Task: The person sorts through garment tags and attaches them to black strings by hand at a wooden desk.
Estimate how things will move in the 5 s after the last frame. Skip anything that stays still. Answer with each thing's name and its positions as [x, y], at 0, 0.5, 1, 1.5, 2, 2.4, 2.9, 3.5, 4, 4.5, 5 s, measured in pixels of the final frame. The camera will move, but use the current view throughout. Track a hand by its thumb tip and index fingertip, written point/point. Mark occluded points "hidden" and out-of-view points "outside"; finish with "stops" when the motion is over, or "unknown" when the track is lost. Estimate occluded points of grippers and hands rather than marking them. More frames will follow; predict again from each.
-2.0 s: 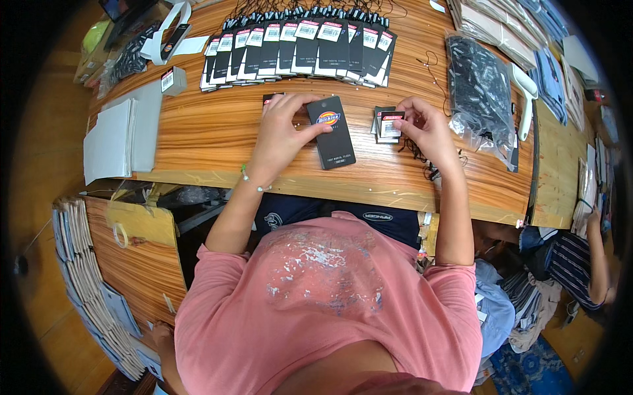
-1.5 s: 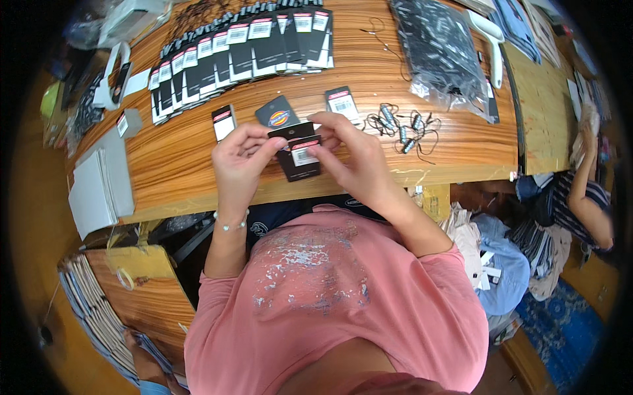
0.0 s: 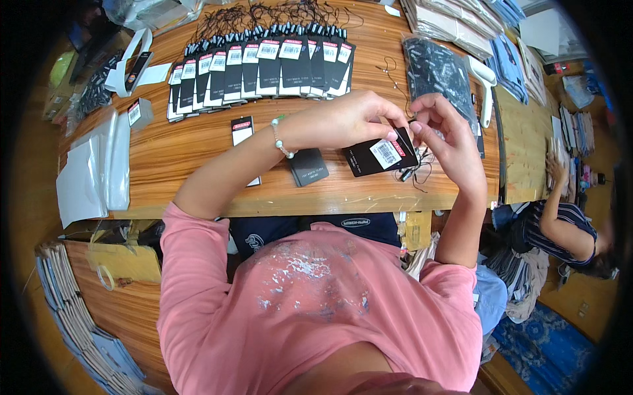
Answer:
black Dickies hang tag: [380, 154] [340, 134] [342, 69] [280, 2] [292, 17] [292, 23] [298, 6] [298, 0] [288, 23] [283, 32] [306, 52]
small barcode tag: [388, 151] [347, 132] [347, 66] outside [297, 4] [299, 7] hidden hidden hidden [289, 27] hidden
black string with plastic seal: [413, 121] [370, 99] [357, 18] [338, 30] [309, 43] [288, 55] [294, 42] [281, 58] [310, 70] [308, 65] [312, 74]
left hand: [394, 137]/[402, 134] [345, 113]/[357, 114] [339, 45]/[353, 40] outside outside [297, 2]/outside [298, 5]/outside [291, 5]/outside [288, 9]/outside [283, 13]/[283, 1] [285, 62]/[292, 49]
right hand: [416, 125]/[416, 113] [453, 108]/[446, 83] outside outside outside/[318, 2] [317, 3]/[322, 6] [314, 0]/[312, 7] outside/[304, 1] [306, 8]/[308, 2] [302, 12]/[297, 9] [314, 1]/[303, 2]

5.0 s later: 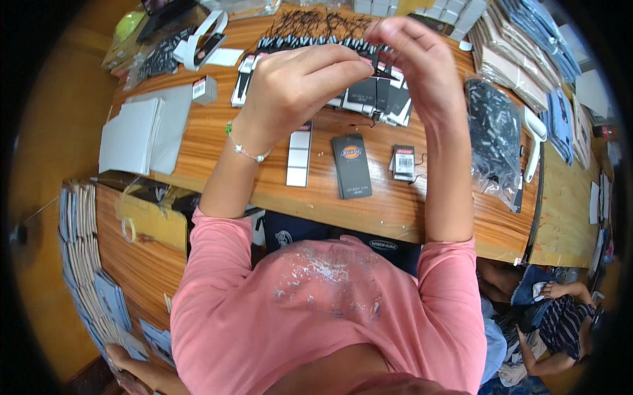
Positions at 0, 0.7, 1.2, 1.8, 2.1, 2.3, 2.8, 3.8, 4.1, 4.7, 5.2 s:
black Dickies hang tag: [374, 77] [322, 135] [334, 136] [326, 132] [331, 124] [333, 123] [331, 123] [342, 111] [356, 117] [372, 125] [416, 78]
black string with plastic seal: [376, 99] [336, 101] [335, 101] [332, 100] [333, 96] [334, 93] [336, 87] [363, 60] [380, 54] [420, 44] [450, 39]
long white-paneled tag: [299, 154] [299, 154] [294, 150] [312, 91] [317, 101] [316, 107] [326, 67] [337, 94] [361, 105] [386, 111] [392, 75]
left hand: [353, 82]/[362, 72] [298, 132]/[296, 114] [290, 136]/[287, 117] [314, 81]/[306, 63] [321, 86]/[311, 66] [322, 86]/[312, 66] [315, 78]/[319, 61] [320, 71]/[330, 65] [361, 111]/[336, 73] [379, 123]/[350, 70] [419, 46]/[409, 40]
right hand: [388, 28]/[377, 27] [349, 61]/[334, 50] [345, 68]/[334, 47] [337, 66]/[345, 56] [338, 66]/[343, 57] [337, 68]/[342, 57] [340, 58]/[331, 44] [394, 24]/[384, 20] [426, 23]/[417, 11] [481, 17]/[470, 7] [518, 40]/[512, 28]

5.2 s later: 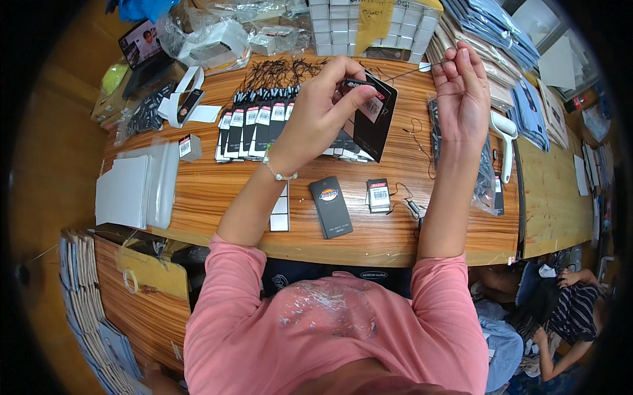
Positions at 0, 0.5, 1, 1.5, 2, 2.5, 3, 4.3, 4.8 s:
black Dickies hang tag: [374, 120] [341, 97] [330, 109] [333, 119] [341, 132] [336, 142] [332, 138] [348, 113] [331, 126]
small barcode tag: [371, 105] hidden hidden hidden hidden [332, 135] [332, 128] [352, 102] [340, 110]
black string with plastic seal: [401, 75] [335, 74] [339, 77] [334, 79] [338, 93] [338, 96] [332, 85] [396, 54] [386, 80]
long white-paneled tag: [351, 123] hidden hidden hidden hidden hidden hidden [337, 118] [321, 135]
left hand: [372, 90]/[364, 85] [342, 80]/[338, 75] [335, 75]/[340, 74] [333, 89]/[338, 68] [334, 100]/[343, 87] [337, 102]/[343, 92] [328, 94]/[334, 81] [358, 98]/[344, 61] [346, 104]/[355, 92]
right hand: [466, 55]/[459, 44] [430, 56]/[427, 44] [380, 67]/[376, 53] [355, 94]/[360, 67] [346, 101]/[354, 76] [344, 105]/[349, 91] [358, 84]/[356, 69] [384, 56]/[362, 61] [394, 49]/[377, 54]

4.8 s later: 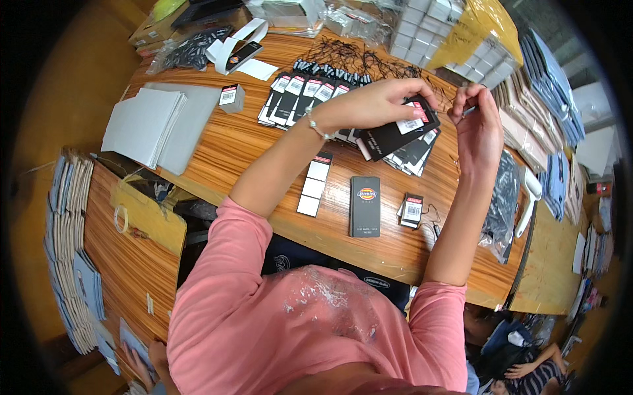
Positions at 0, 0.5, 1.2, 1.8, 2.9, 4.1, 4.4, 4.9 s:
black Dickies hang tag: [398, 129] [277, 93] [283, 98] stops
small barcode tag: [412, 118] [283, 78] [288, 84] stops
black string with plastic seal: [469, 111] [320, 41] [302, 64] hidden hidden hidden hidden hidden
black Dickies hang tag: [365, 206] [365, 206] [365, 206] [365, 206] [363, 242] [348, 216] [400, 135] [400, 71]
small barcode tag: [411, 210] [411, 210] [411, 210] [411, 210] [369, 239] [349, 209] [408, 125] [406, 65]
black string with plastic seal: hidden hidden hidden [438, 230] [438, 230] [443, 223] [479, 188] [406, 126]
left hand: [423, 115]/[434, 108] [290, 72]/[294, 62] [283, 70]/[282, 60] [358, 162]/[364, 141] [362, 233]/[369, 213] [343, 202]/[345, 185] [401, 118]/[404, 98] [403, 61]/[398, 40]
right hand: [485, 86]/[469, 84] [336, 16]/[330, 23] [336, 25]/[328, 28] [458, 214]/[457, 202] [384, 244]/[397, 223] [473, 215]/[472, 217] [513, 160]/[509, 144] [449, 80]/[446, 76]

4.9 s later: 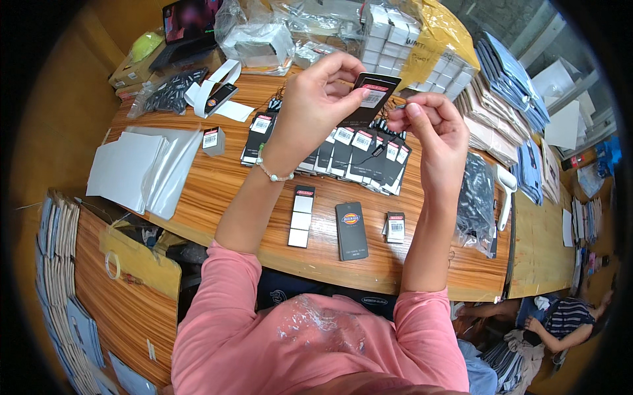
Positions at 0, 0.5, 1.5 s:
black Dickies hang tag: [367, 101] [372, 104] [372, 124]
small barcode tag: [372, 95] [378, 98] [382, 108]
left hand: [369, 92]/[363, 74] [373, 94]/[367, 78] [382, 103]/[374, 92]
right hand: [411, 103]/[408, 99] [403, 102]/[405, 97] [394, 102]/[398, 100]

